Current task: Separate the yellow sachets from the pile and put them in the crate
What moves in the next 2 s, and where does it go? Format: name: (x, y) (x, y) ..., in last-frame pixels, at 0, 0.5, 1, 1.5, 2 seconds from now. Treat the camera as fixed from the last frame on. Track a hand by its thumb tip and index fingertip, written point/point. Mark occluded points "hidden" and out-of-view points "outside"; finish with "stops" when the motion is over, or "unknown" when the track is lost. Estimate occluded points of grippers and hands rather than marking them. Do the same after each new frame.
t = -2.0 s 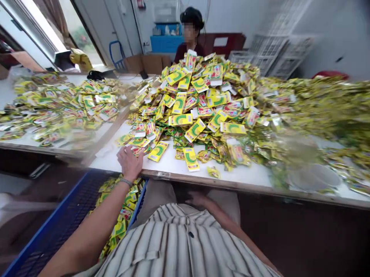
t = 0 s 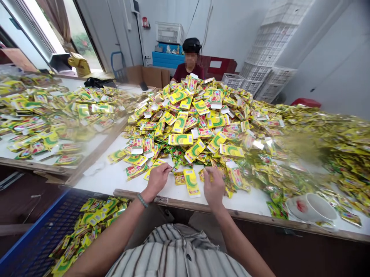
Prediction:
small green sachet: hidden (178, 174) (180, 176) (193, 166) (192, 169)
left hand: (171, 169)/(172, 172) (177, 170)/(173, 175) (177, 170)/(175, 174) (195, 164)/(187, 166) (195, 170)/(188, 166)
right hand: (202, 170)/(201, 169) (180, 172)/(184, 167) (181, 174)/(184, 172) (193, 168)/(194, 166) (194, 170)/(194, 167)

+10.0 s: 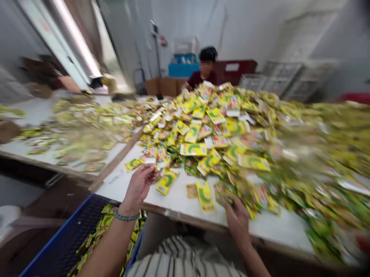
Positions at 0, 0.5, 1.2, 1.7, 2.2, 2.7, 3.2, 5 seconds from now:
yellow carton with green swirl: (205, 197) (213, 203) (198, 209) (174, 206) (176, 205) (178, 205) (181, 199) (114, 232)
small green sachet: (227, 199) (252, 209) (206, 201) (185, 192) (187, 195) hidden hidden hidden
left hand: (155, 168)/(154, 168) (202, 203)/(214, 203) (197, 204)/(198, 201) (180, 199)/(178, 191) (184, 199)/(181, 190) (187, 199)/(186, 190) (188, 190)/(185, 182) (132, 215)/(132, 203)
right hand: (224, 201)/(224, 200) (244, 206)/(244, 204) (205, 198)/(203, 198) (194, 191)/(195, 185) (195, 190)/(196, 188) (192, 194)/(187, 187) (197, 189)/(194, 175) (184, 200)/(180, 196)

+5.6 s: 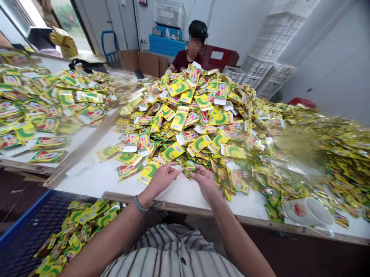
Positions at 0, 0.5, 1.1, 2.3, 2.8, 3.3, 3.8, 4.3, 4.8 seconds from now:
yellow carton with green swirl: (172, 152) (172, 152) (172, 152) (172, 152) (172, 152) (175, 170) (177, 184) (178, 185) (174, 187)
small green sachet: (189, 168) (186, 185) (181, 182) (182, 186) (186, 187) (202, 181) (187, 169) (188, 172) hidden
small yellow sachet: hidden hidden (208, 182) (188, 178) (191, 182) (207, 176) (193, 164) (189, 168) (187, 171)
left hand: (181, 170)/(180, 169) (188, 185)/(184, 187) (184, 178)/(180, 177) (186, 181)/(184, 180) (190, 186)/(186, 178) (185, 174)/(182, 171) (175, 180)/(174, 169) (181, 182)/(180, 173) (179, 182)/(177, 173)
right hand: (191, 173)/(191, 168) (186, 187)/(184, 182) (205, 182)/(210, 187) (191, 177)/(190, 179) (189, 183)/(187, 183) (201, 178)/(200, 177) (191, 166)/(189, 164) (185, 172)/(184, 170) (186, 176)/(191, 175)

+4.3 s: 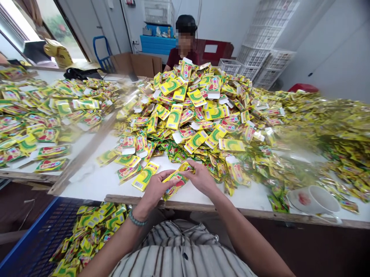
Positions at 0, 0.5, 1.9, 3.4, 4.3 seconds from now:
yellow carton with green swirl: (174, 183) (169, 185) (174, 189) (116, 219) hidden
yellow carton with green swirl: (146, 176) (146, 176) (146, 176) (146, 176) (160, 174)
left hand: (179, 179)/(178, 172) (177, 180)/(175, 172) (178, 177)/(173, 170) (131, 203)/(133, 194) (160, 172)/(160, 165)
right hand: (183, 170)/(181, 167) (184, 173)/(188, 172) (180, 179)/(181, 179) (176, 178)/(171, 174) (190, 168)/(192, 163)

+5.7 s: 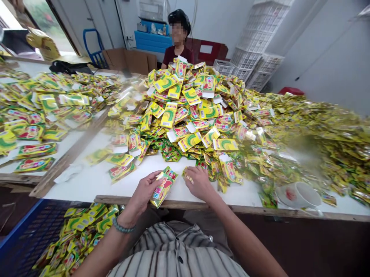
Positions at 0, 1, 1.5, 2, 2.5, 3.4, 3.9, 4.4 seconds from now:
yellow carton with green swirl: (162, 189) (157, 191) (159, 196) (161, 194) (163, 196) (165, 184) (159, 184) (161, 186)
small green sachet: (170, 174) (168, 176) (169, 182) hidden hidden hidden hidden hidden
small yellow sachet: (188, 177) (185, 177) (175, 177) (174, 175) hidden hidden hidden hidden
left hand: (168, 179)/(164, 171) (167, 179)/(164, 174) (168, 183)/(168, 177) (170, 184)/(167, 175) (173, 187)/(172, 179) (166, 174)/(163, 166) (157, 174)/(156, 168) (161, 177)/(157, 171)
right hand: (186, 176)/(183, 171) (186, 178)/(184, 173) (174, 174)/(177, 175) (172, 175)/(172, 173) (177, 180)/(171, 182) (170, 177)/(170, 174) (166, 176)/(165, 166) (168, 173)/(168, 171)

